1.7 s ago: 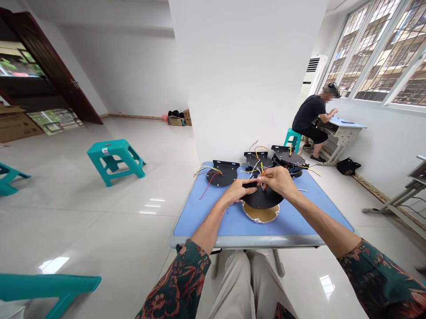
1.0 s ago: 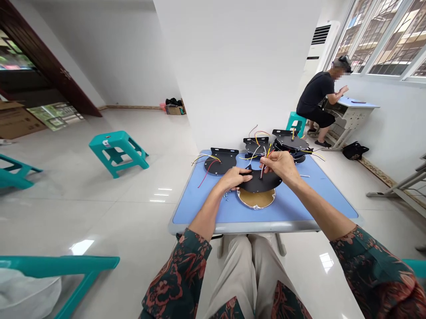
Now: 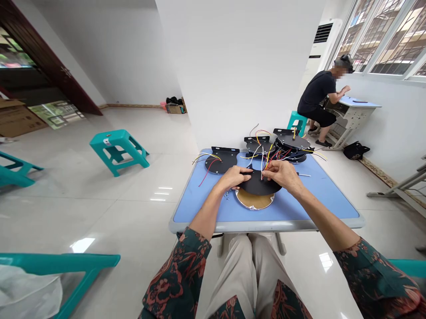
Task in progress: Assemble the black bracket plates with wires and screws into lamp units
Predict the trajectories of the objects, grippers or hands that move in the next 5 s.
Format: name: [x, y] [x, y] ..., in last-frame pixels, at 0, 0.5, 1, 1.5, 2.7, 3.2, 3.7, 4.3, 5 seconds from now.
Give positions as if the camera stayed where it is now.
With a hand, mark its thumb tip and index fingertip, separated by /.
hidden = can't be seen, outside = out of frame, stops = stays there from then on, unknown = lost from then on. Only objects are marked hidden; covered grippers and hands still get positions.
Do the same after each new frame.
black bracket plate with coloured wires: [260, 184] [260, 185] [259, 184] [261, 184] [255, 186] [253, 190] [254, 190] [254, 189] [268, 187]
left hand: [251, 177]/[252, 171] [251, 177]/[252, 171] [248, 176]/[252, 170] [248, 176]/[252, 172] [235, 178]/[243, 173] [238, 179]/[243, 176] [237, 180]/[242, 174] [254, 208]/[255, 195] [267, 204]/[271, 193]
right hand: [262, 173]/[266, 175] [265, 173]/[266, 173] [262, 169]/[265, 171] [263, 164]/[270, 167] [260, 183]/[258, 181] [256, 179]/[257, 183] [255, 181]/[256, 185] [255, 180]/[257, 185] [269, 178]/[273, 185]

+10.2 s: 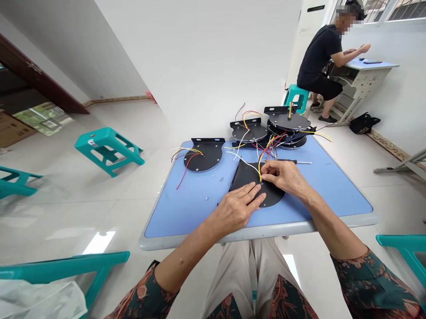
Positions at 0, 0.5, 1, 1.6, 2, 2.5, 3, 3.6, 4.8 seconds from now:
right hand: [263, 177]/[262, 177] [262, 177]/[264, 181] [264, 175]/[262, 179] [262, 176]/[262, 177] [260, 173]/[257, 177] [262, 177]/[260, 178] [260, 174]/[261, 176] [267, 175]/[267, 144] [263, 186]/[250, 156]

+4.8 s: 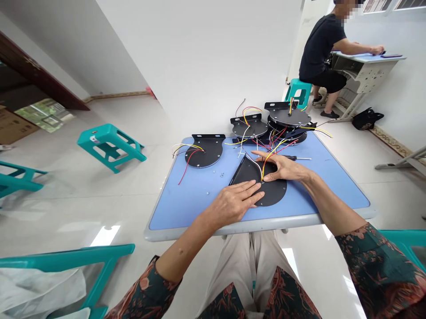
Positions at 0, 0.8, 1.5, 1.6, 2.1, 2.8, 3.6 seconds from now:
right hand: [263, 182]/[251, 153] [263, 180]/[250, 157] [263, 185]/[250, 156] [264, 185]/[251, 156] [263, 185]/[251, 160] [262, 185]/[251, 163] [261, 185]/[251, 166]

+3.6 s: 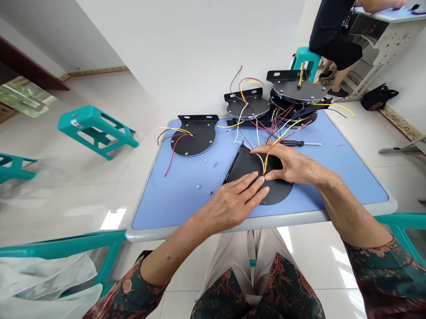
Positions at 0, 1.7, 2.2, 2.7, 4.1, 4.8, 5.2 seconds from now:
small silver screw: [215, 164] [215, 164] [210, 167] [205, 171] [265, 200] stops
right hand: [262, 177]/[250, 154] [287, 138]/[287, 141] [202, 182]/[195, 183] [204, 174]/[200, 178] [267, 200]/[261, 204] stops

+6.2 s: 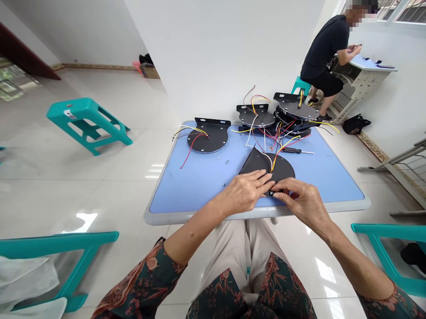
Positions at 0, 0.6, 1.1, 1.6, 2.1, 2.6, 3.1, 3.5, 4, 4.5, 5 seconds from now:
black-handled screwdriver: [296, 151] [296, 151] [296, 151] [296, 151] [293, 148] [309, 177] [292, 176] [292, 175] [291, 175] [288, 175] [287, 171]

